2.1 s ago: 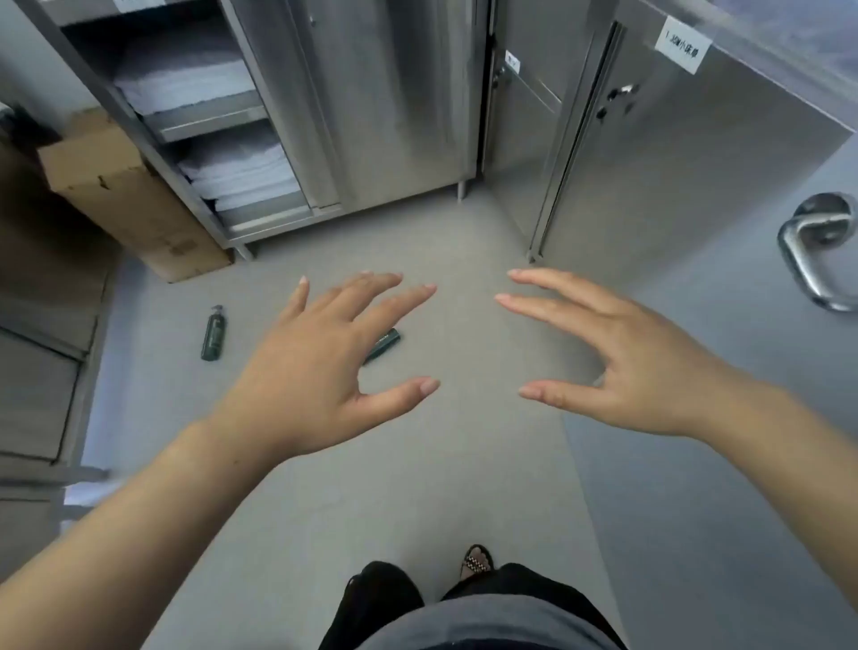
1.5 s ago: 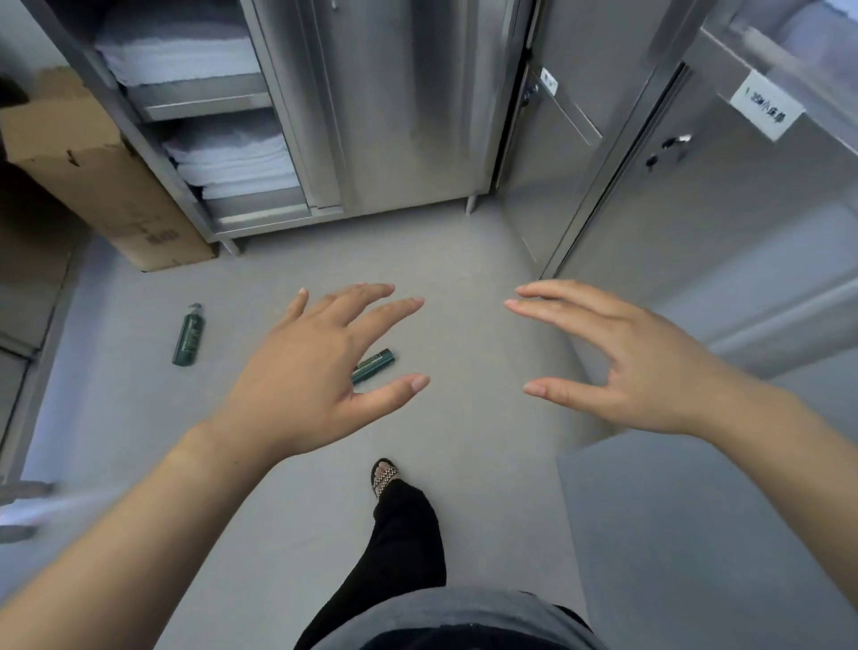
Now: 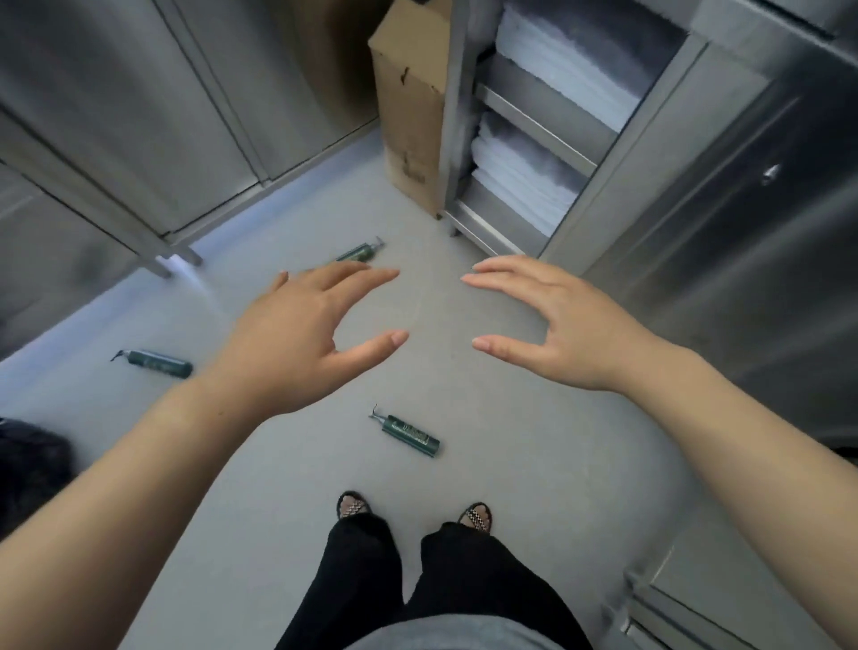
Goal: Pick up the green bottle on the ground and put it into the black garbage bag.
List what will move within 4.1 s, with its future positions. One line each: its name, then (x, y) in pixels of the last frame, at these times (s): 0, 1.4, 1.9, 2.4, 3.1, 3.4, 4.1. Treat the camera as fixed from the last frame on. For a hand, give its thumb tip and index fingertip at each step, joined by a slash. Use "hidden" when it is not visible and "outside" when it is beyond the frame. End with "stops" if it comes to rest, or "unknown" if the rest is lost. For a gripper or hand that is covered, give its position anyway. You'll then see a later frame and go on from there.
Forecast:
green pump bottle: (408, 434) (408, 434) (407, 435) (407, 423) (391, 388) (392, 361) (383, 291)
left hand: (403, 327)/(397, 267) (367, 409)/(360, 397) (363, 432)/(352, 416) (368, 435)/(352, 418) (351, 403)/(341, 391) (339, 368)/(331, 358) (256, 290)/(273, 250)
right hand: (476, 338)/(462, 280) (389, 410)/(383, 394) (389, 434)/(385, 412) (390, 422)/(390, 395) (379, 387)/(381, 360) (376, 357)/(382, 323) (340, 271)/(367, 194)

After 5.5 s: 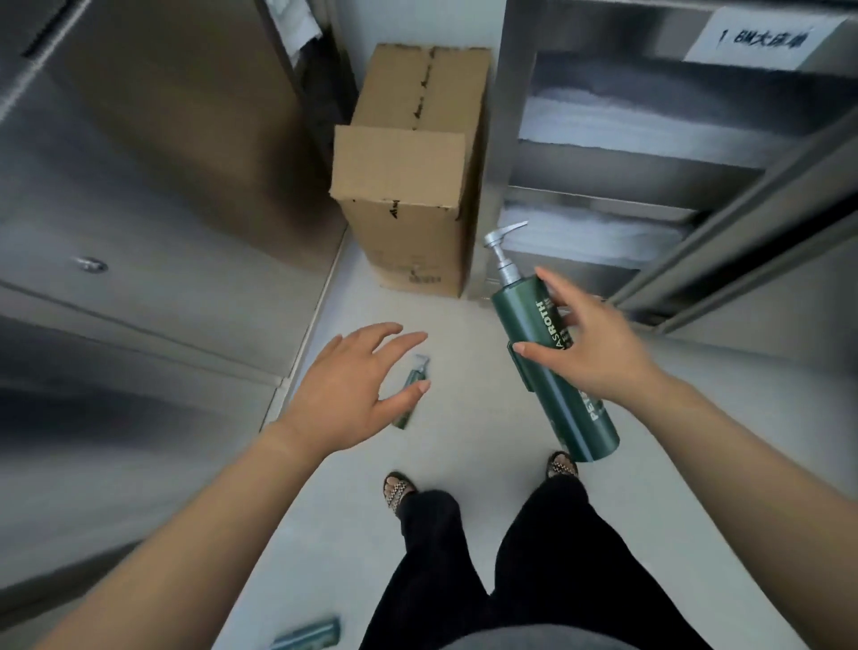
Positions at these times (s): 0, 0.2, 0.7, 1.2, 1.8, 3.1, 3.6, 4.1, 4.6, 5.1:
green pump bottle: (551, 358) (531, 370) (478, 390) (456, 401) (462, 414) (489, 394) (502, 373) (480, 277) (523, 305) (394, 649)
green pump bottle: (410, 395) (410, 395) (410, 395) (410, 395) (411, 402) (410, 372) (361, 326) (322, 289) (396, 404) outside
left hand: (423, 379)/(421, 335) (408, 371)/(414, 330) (421, 378)/(422, 353) (420, 388)/(419, 372) (421, 398)/(418, 376) (437, 358)/(423, 292) (411, 313)/(379, 190) (367, 261)/(293, 131) (421, 354)/(325, 279) outside
right hand: (514, 347)/(537, 262) (498, 358)/(523, 282) (462, 383)/(476, 345) (447, 391)/(461, 369) (453, 403)/(470, 383) (463, 378)/(511, 316) (469, 342)/(571, 247) (437, 263)/(504, 118) (479, 315)/(473, 168) outside/(228, 579)

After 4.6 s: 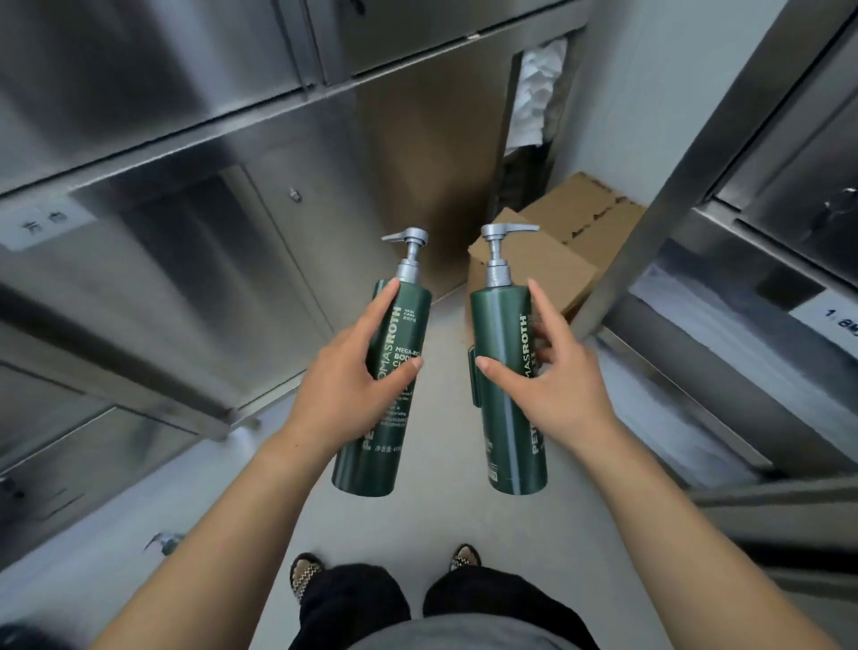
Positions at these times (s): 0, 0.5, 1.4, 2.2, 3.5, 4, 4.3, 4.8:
green pump bottle: (507, 378) (295, 471) outside outside outside outside outside outside
green pump bottle: (383, 378) (114, 619) hidden hidden outside outside outside outside
left hand: (421, 360)/(398, 273) (162, 562)/(42, 495) unknown
right hand: (473, 362)/(532, 272) (219, 508)/(231, 376) unknown

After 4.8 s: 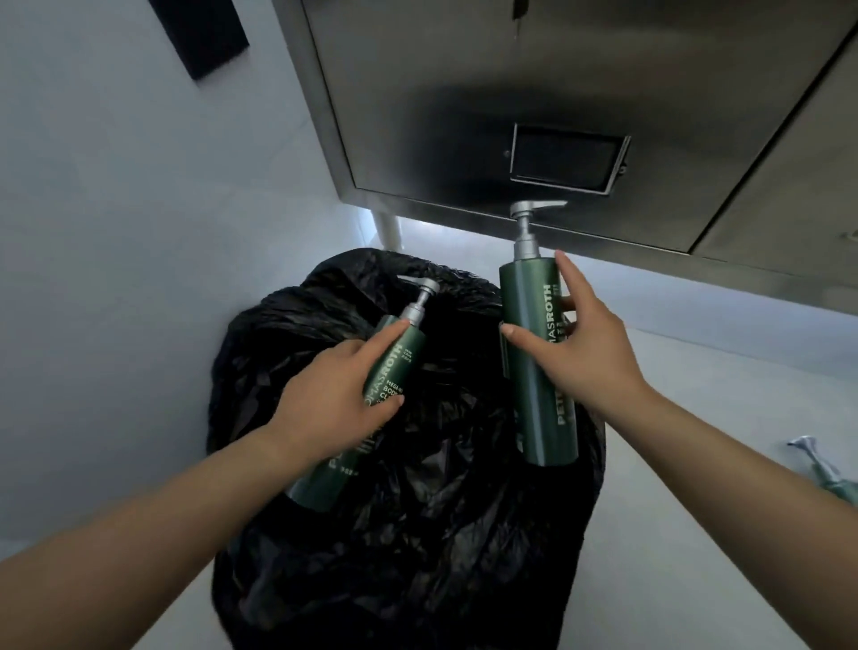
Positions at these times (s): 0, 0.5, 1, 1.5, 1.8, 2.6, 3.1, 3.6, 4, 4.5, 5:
green pump bottle: (539, 351) (554, 394) (514, 393) (505, 382) (425, 447) (459, 462) stops
green pump bottle: (362, 407) (397, 461) (384, 476) stops
green pump bottle: (842, 490) (842, 490) (842, 490) (842, 490) (842, 490) (842, 490) (842, 490) outside (803, 538) (622, 393) (430, 409)
left hand: (404, 396)/(403, 311) (435, 448)/(429, 371) (401, 413)/(407, 360) (351, 430)/(348, 373) (339, 443)/(336, 381) (519, 372)/(520, 304) (752, 523)/(752, 469) (724, 573)/(712, 507) (704, 524)/(700, 470) (507, 384)/(504, 335) (341, 399)/(338, 358)
right hand: (504, 326)/(559, 246) (518, 375)/(563, 296) (476, 371)/(518, 286) (472, 358)/(518, 284) (390, 418)/(437, 349) (603, 388)/(619, 325) (846, 528)/outside outside (800, 517)/(826, 474) (608, 382)/(630, 304) (401, 397)/(444, 332)

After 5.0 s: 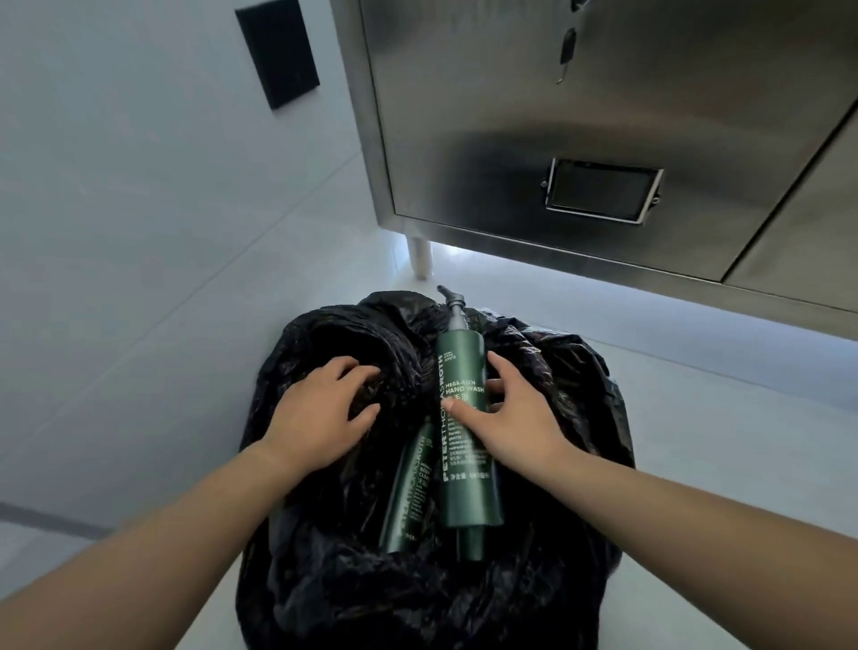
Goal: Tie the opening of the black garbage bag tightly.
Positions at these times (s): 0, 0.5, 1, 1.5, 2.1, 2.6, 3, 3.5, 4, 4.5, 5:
green pump bottle: (469, 539) (469, 539) (469, 539) (469, 539) (469, 539) (469, 539) (469, 539) (469, 539) (502, 492) (492, 505) (493, 495)
green pump bottle: (465, 420) (445, 471) (445, 471) (445, 471) (445, 471) (455, 474) (457, 474) (450, 510) (453, 514) (457, 520) (457, 520)
black garbage bag: (432, 489) (432, 489) (446, 470) (440, 466) (438, 460) (449, 459) (447, 456) (441, 473) (442, 462) (444, 468) (468, 434)
left hand: (380, 403)/(378, 364) (398, 399)/(393, 360) (440, 386)/(443, 343) (431, 396)/(417, 386) (396, 388)/(399, 372) (484, 437)/(449, 394) (480, 441)/(440, 396) (461, 498)/(437, 444) (521, 461)/(482, 412) (507, 488)/(474, 426) (462, 401)/(468, 342)
right hand: (443, 400)/(483, 343) (526, 437)/(543, 380) (586, 377)/(582, 361) (592, 405)/(589, 390) (525, 386)/(524, 357) (546, 377)/(543, 367) (550, 385)/(546, 373) (559, 370)/(551, 368) (565, 385)/(559, 380) (567, 363)/(561, 362) (624, 295)/(620, 293)

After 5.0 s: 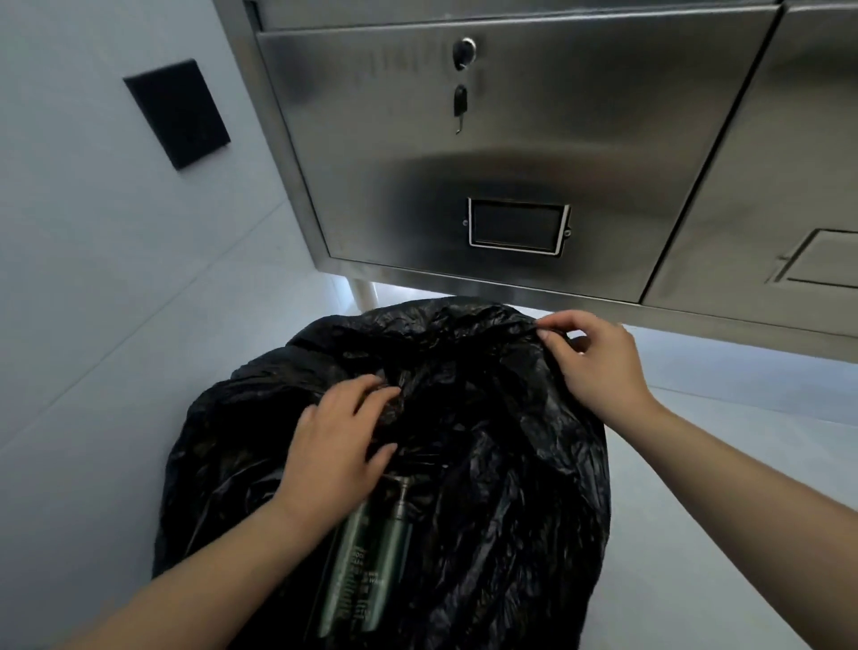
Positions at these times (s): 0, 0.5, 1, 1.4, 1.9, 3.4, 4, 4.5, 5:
black garbage bag: (395, 489) (395, 524) (389, 554) (386, 604) (384, 607) (414, 530) (407, 493) (374, 496) (343, 426)
left hand: (393, 452)/(394, 389) (316, 438)/(317, 415) (326, 440)/(325, 420) (344, 525)/(351, 483) (402, 503)/(423, 499) (553, 452)/(525, 442) (490, 376)/(482, 378) (388, 387)/(383, 388) (333, 251)/(324, 248)
right hand: (539, 330)/(534, 329) (477, 506)/(483, 425) (542, 403)/(529, 392) (495, 478)/(491, 419) (555, 536)/(574, 452) (547, 388)/(550, 353) (512, 425)/(531, 365) (385, 437)/(402, 354) (310, 266)/(317, 272)

